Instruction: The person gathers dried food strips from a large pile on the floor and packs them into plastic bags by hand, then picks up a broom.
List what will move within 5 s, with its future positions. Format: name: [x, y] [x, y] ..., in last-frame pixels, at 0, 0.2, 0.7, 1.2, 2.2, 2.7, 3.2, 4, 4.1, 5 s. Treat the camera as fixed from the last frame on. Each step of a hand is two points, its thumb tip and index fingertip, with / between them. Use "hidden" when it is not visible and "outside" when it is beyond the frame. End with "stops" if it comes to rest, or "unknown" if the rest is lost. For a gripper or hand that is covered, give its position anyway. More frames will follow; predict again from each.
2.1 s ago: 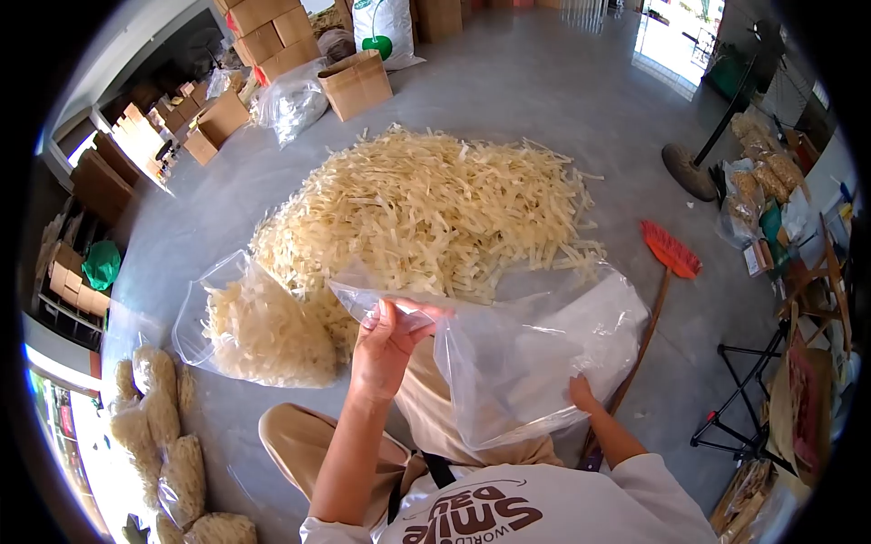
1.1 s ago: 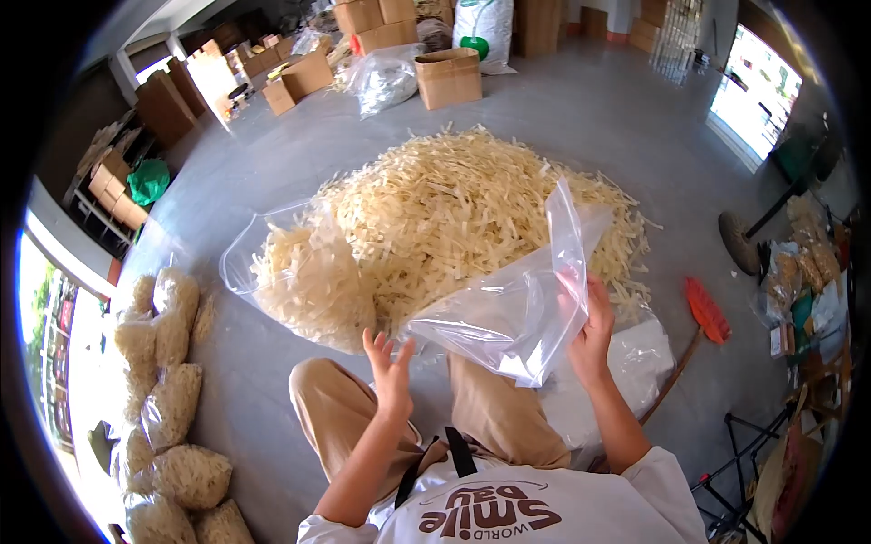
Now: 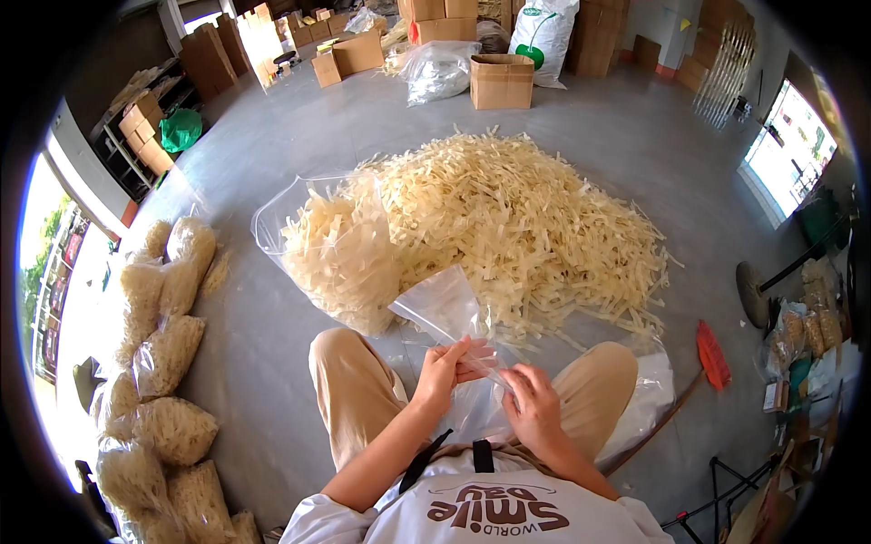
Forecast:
clear plastic bag: [460, 347] [461, 340] [443, 345] [441, 358] [476, 365] [494, 367] [508, 344] [530, 314] [530, 319] [516, 335]
left hand: [468, 339]/[485, 347] [463, 341]/[481, 341] [456, 348]/[470, 368] [489, 385]/[490, 390] [428, 375]/[423, 376] [460, 364]/[465, 351] [393, 331]/[399, 334] [469, 311]/[484, 283] [487, 310]/[498, 282] [478, 321]/[491, 322]
right hand: [510, 394]/[508, 367] [508, 389]/[513, 361] [502, 391]/[504, 378] [499, 394]/[500, 384] [554, 367]/[552, 371] [528, 379]/[533, 365] [618, 330]/[621, 338] [591, 274]/[589, 269] [589, 278]/[587, 273] [616, 365]/[619, 364]

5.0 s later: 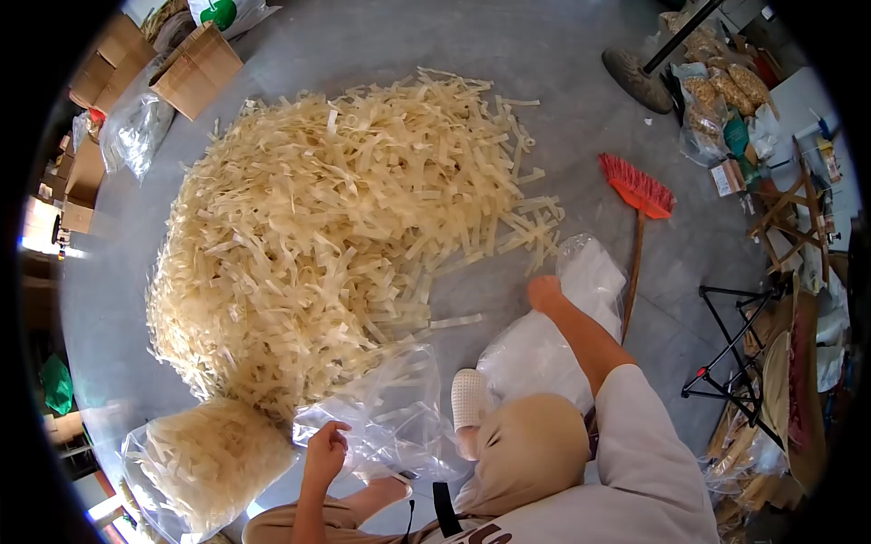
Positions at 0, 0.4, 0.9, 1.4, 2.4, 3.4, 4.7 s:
clear plastic bag: [384, 415] [381, 421] [385, 445] [424, 473] [407, 416] stops
left hand: [334, 446]/[347, 430] [355, 440]/[350, 455] [387, 464]/[387, 478] [419, 507]/[410, 520] [342, 416]/[349, 406] [365, 390]/[368, 387] [298, 360]/[256, 367]
right hand: [531, 299]/[534, 292] [524, 242]/[533, 225] [438, 292]/[434, 254] [408, 444]/[378, 443] [428, 395]/[412, 390] [331, 325]/[320, 298] [410, 276]/[435, 243]

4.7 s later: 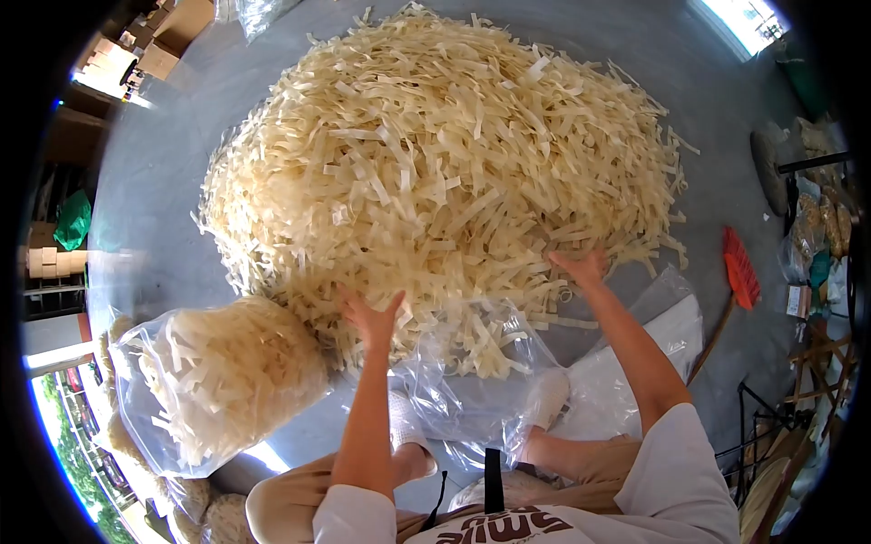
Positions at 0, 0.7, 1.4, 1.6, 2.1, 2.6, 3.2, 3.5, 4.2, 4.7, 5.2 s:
clear plastic bag: [470, 388] [470, 388] [470, 388] [463, 406] [473, 392] [473, 367] [471, 378] stops
bunch of dried food strips: hidden [449, 244] [480, 375] hidden hidden hidden hidden hidden hidden hidden hidden
bunch of dried food strips: hidden hidden hidden hidden hidden hidden hidden [418, 280] [430, 254] [474, 364] hidden
left hand: [396, 297]/[338, 285] [445, 267]/[428, 237] [468, 413]/[459, 376] [446, 386]/[437, 368] [434, 372]/[429, 370] [401, 348]/[395, 352] [392, 308]/[342, 308] [422, 319]/[382, 283] [439, 318]/[419, 260] [458, 400]/[451, 356] [430, 373]/[419, 369]
right hand: [551, 259]/[586, 238] [480, 239]/[488, 227] [498, 365]/[501, 346] [503, 383]/[503, 361] [537, 343]/[538, 343] [542, 323]/[543, 321] [483, 263]/[504, 246] [441, 293]/[448, 262] [441, 281]/[450, 261] [481, 375]/[493, 345] [539, 348]/[548, 345]

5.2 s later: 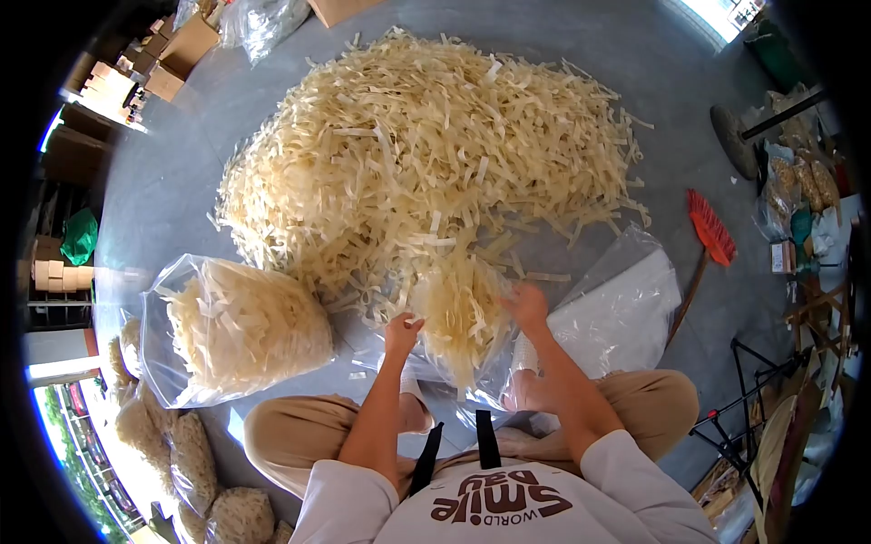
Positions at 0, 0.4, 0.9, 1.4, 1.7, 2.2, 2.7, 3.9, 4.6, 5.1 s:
clear plastic bag: [463, 340] [458, 325] [453, 306] [452, 306] [451, 314] [455, 318] [462, 298] [464, 308] stops
bunch of dried food strips: hidden hidden hidden hidden hidden hidden hidden [432, 152] [415, 142] [461, 284]
left hand: [422, 322]/[413, 321] [388, 325]/[390, 324] [370, 347]/[372, 352] [377, 350]/[380, 356] [348, 354]/[353, 357] [371, 357]/[372, 361] [390, 296]/[376, 293] [422, 176]/[411, 176] [440, 189]/[431, 170] [441, 328]/[443, 307]
right hand: [513, 290]/[522, 288] [533, 286]/[532, 289] [553, 272]/[547, 271] [552, 274]/[548, 273] [554, 268]/[547, 272] [563, 275]/[556, 277] [539, 233]/[543, 230] [452, 148]/[461, 120] [448, 175]/[448, 121] [495, 315]/[496, 297]

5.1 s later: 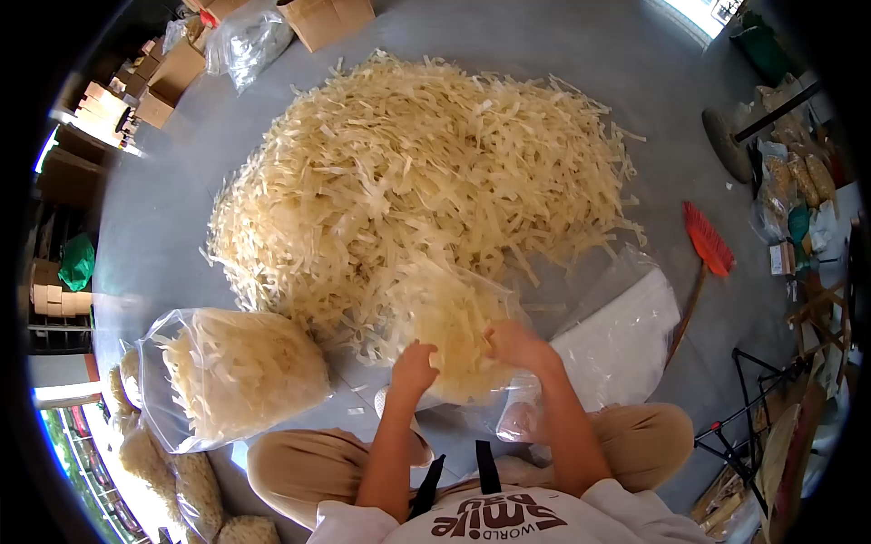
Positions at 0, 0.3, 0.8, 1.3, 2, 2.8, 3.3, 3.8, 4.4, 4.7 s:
bunch of dried food strips: hidden hidden hidden hidden hidden [470, 202] [454, 325] hidden hidden hidden
left hand: [434, 371]/[435, 349] [404, 283]/[402, 279] [413, 282]/[377, 269] [418, 272]/[382, 264] [441, 238]/[419, 234] [459, 236]/[450, 215] [451, 364]/[434, 329] [405, 335]/[386, 319] [392, 360]/[396, 365] [370, 393]/[377, 402]
right hand: [487, 358]/[488, 338] [520, 223]/[538, 198] [528, 166]/[558, 156] [494, 209]/[506, 168] [532, 204]/[548, 198] [479, 233]/[485, 217] [462, 350]/[477, 310] [482, 341]/[484, 308] [511, 316]/[513, 313] [530, 330]/[527, 336]

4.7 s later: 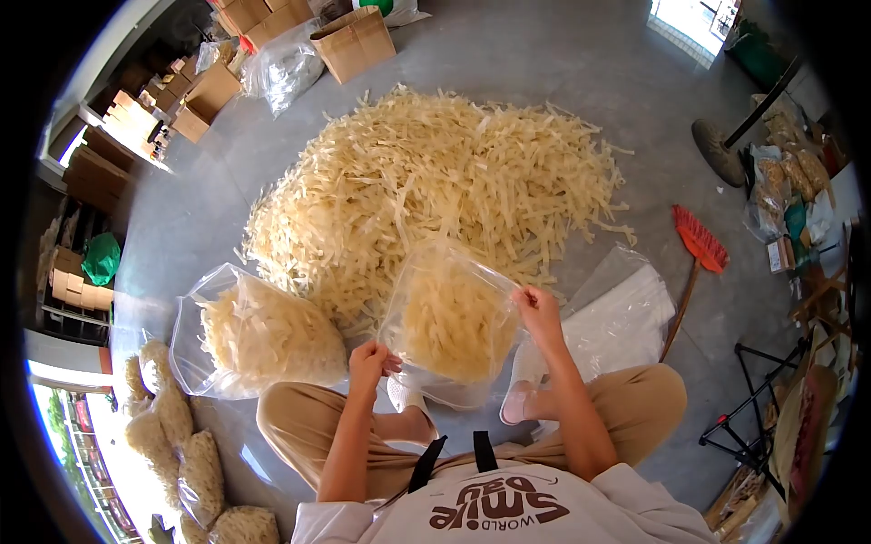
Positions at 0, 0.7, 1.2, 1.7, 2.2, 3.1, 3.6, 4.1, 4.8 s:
clear plastic bag: [452, 324] [467, 346] [467, 346] [467, 346] [467, 346] [467, 346] [472, 359] [458, 326] [458, 326]
bunch of dried food strips: hidden hidden hidden [443, 258] [431, 174] hidden hidden hidden hidden
left hand: [383, 346]/[389, 354] [377, 303]/[377, 328] [403, 318]/[363, 321] [448, 286]/[438, 256] [439, 235]/[429, 185] [447, 347]/[468, 330] [417, 373]/[412, 341] [373, 256]/[375, 253] [419, 182]/[408, 186]
right hand: [518, 292]/[517, 299] [533, 290]/[535, 294] [524, 268]/[553, 264] [443, 266]/[449, 254] [439, 213]/[455, 184] [500, 286]/[489, 273] [517, 322]/[516, 312] [507, 232]/[508, 225] [438, 185]/[452, 152]

